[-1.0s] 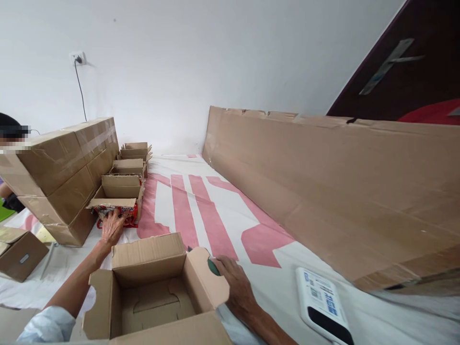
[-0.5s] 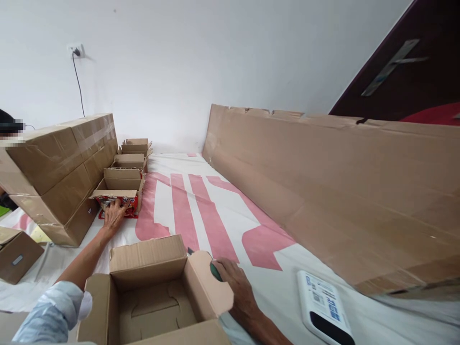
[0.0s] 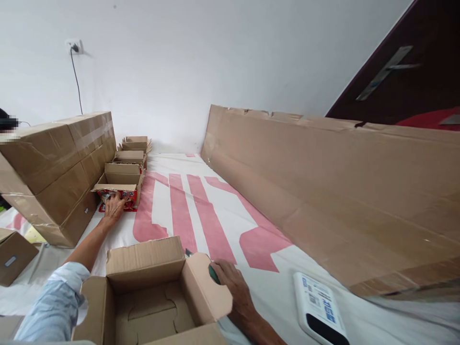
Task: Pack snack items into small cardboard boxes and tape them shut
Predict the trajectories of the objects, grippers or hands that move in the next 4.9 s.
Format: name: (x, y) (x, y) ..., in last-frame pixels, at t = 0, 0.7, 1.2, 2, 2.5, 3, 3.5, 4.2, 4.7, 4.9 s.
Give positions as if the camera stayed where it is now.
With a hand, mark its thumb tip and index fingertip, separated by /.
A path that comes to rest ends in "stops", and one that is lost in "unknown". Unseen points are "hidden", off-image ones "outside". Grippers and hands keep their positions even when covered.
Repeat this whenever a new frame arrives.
red snack packet: (120, 201) (115, 200) (112, 209) (112, 209) (112, 209) (112, 209) (112, 209) (112, 209) hidden hidden
open cardboard box with notched flaps: (151, 299) (151, 299) (151, 299) (154, 272) (162, 275) (158, 266) (156, 269) (150, 260) (117, 215) (113, 209)
green utility knife: (213, 273) (203, 260) (205, 265) (207, 272) (211, 278) (211, 276) (212, 276) (212, 274) (203, 266) (203, 266)
left hand: (123, 203)/(129, 196) (112, 216)/(124, 205) (100, 246)/(105, 229) (129, 330)/(129, 323) (117, 323)/(126, 303) (72, 312)/(75, 279) (128, 339)/(128, 312) (127, 323)/(130, 290) (92, 250)/(99, 232) (92, 235)/(98, 219)
right hand: (214, 275)/(206, 269) (212, 272)/(203, 266) (206, 270)/(204, 267) stops

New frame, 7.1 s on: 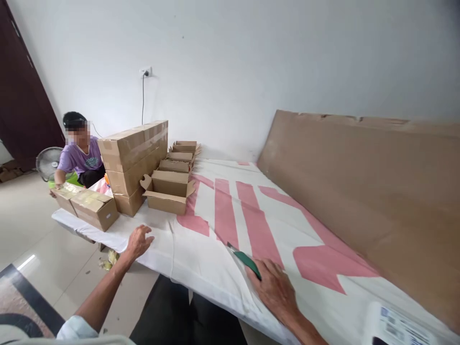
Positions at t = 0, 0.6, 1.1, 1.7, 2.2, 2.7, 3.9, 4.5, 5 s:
small taped cardboard box: (96, 209) (121, 222) (150, 227) (187, 239) (191, 242) (192, 247) (187, 248) (187, 248) (183, 250)
green utility knife: (246, 261) (246, 261) (245, 259) (223, 233) (226, 236) (230, 244) (207, 239) (198, 239) (183, 239)
left hand: (149, 238)/(151, 233) (113, 217)/(107, 208) (132, 215)/(128, 208) (158, 229)/(156, 223) (160, 229)/(159, 224) (163, 234)/(162, 233) (161, 244)/(164, 237) (160, 248)/(164, 239) (158, 252)/(164, 241)
right hand: (249, 266)/(248, 264) (249, 266)/(249, 264) (249, 265)/(248, 263) (223, 237)/(216, 241) (226, 243)/(222, 248) (232, 252)/(225, 254) (211, 240)/(203, 242) (203, 240)/(196, 243) (190, 239)/(184, 243)

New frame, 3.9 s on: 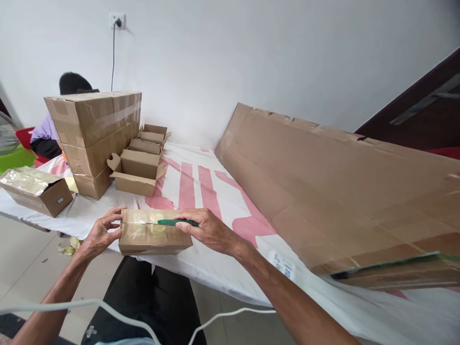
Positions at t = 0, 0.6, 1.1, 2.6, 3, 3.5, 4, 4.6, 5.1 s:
small taped cardboard box: (154, 232) (154, 232) (152, 234) (154, 227) (153, 225) (158, 221) (160, 221) stops
green utility knife: (175, 222) (166, 224) (153, 225) (205, 219) (209, 234) (230, 241) stops
left hand: (128, 230)/(131, 222) (126, 234)/(131, 224) (124, 238)/(131, 226) (126, 235)/(129, 209) (129, 229)/(133, 208) (136, 220)/(143, 206) (143, 215)/(144, 202) (152, 222)/(154, 225) (150, 220)/(141, 220)
right hand: (177, 222)/(169, 224) (170, 223)/(163, 226) (158, 224)/(152, 228) (208, 217)/(205, 222) (213, 237)/(209, 233) (178, 240)/(185, 201) (175, 240)/(186, 203) (175, 244)/(170, 228) (183, 238)/(179, 225)

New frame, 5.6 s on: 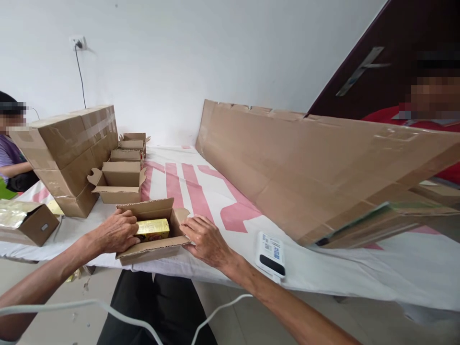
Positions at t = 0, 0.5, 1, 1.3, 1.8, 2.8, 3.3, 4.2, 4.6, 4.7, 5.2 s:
small taped cardboard box: (149, 233) (148, 233) (150, 235) (149, 236) (148, 245) (148, 239) stops
yellow snack box: (152, 229) (152, 229) (147, 232) (145, 232) (148, 216) (132, 202) (127, 193) (131, 183) (132, 183) (131, 183) (90, 155)
left hand: (139, 238)/(130, 239) (125, 235)/(117, 232) (134, 248)/(126, 210) (132, 256)/(125, 211) (126, 235)/(121, 210) (121, 202)/(112, 194) (120, 207)/(114, 200) (129, 195)/(125, 195) (131, 196)/(126, 195) (131, 196)/(126, 195) (96, 176)/(93, 169)
right hand: (184, 239)/(182, 236) (179, 240)/(177, 235) (167, 233)/(173, 231) (164, 239)/(163, 231) (164, 217)/(163, 210) (145, 185)/(146, 178) (139, 195)/(135, 184) (133, 188)/(134, 177) (132, 189)/(133, 183) (133, 188)/(133, 182) (138, 207)/(136, 181)

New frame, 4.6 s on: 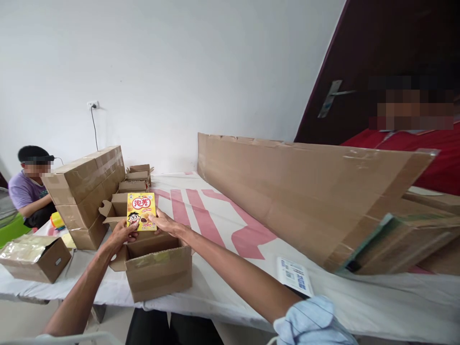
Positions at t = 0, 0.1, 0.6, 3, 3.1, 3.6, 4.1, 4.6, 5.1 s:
open cardboard box with notched flaps: (119, 207) (119, 207) (119, 207) (119, 207) (125, 203) (138, 193) (134, 200) stops
small taped cardboard box: (158, 266) (158, 266) (158, 266) (178, 258) (178, 257) (180, 256) (178, 254) (172, 255) (167, 257)
yellow snack box: (142, 212) (141, 212) (107, 189) (132, 225) (133, 222) (137, 213) (136, 214) (135, 220) (135, 220)
left hand: (142, 224)/(137, 224) (142, 225)/(137, 224) (112, 207)/(109, 201) (136, 231)/(135, 232) unknown
right hand: (143, 217)/(143, 212) (143, 217)/(143, 211) (149, 235)/(146, 210) (195, 246)/(195, 254) (194, 245)/(194, 255) (195, 244)/(193, 253) (194, 242)/(197, 252) (184, 239)/(193, 247) (180, 235)/(196, 240)

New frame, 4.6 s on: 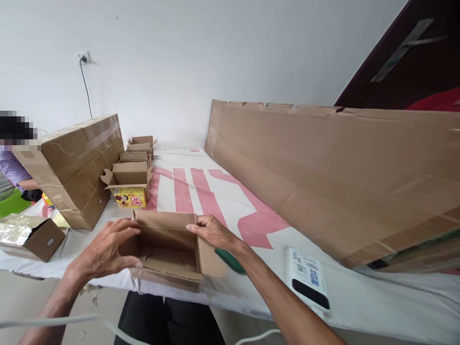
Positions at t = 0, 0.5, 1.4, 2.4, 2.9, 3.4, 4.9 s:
small taped cardboard box: (169, 251) (164, 248) (130, 231) (153, 250) (165, 253) (169, 248) (176, 251)
green utility knife: (229, 260) (229, 260) (213, 247) (220, 283) stops
left hand: (143, 267)/(144, 236) (141, 275)/(149, 269) (106, 258)/(118, 250) (144, 243)/(149, 238) (172, 231)/(165, 240) (165, 249)/(182, 257) (139, 256)/(139, 253)
right hand: (184, 228)/(193, 236) (179, 222)/(197, 227) (214, 243)/(213, 240) (172, 253)/(173, 232) (187, 251)/(185, 240) (192, 259)/(189, 242) (200, 264)/(195, 250)

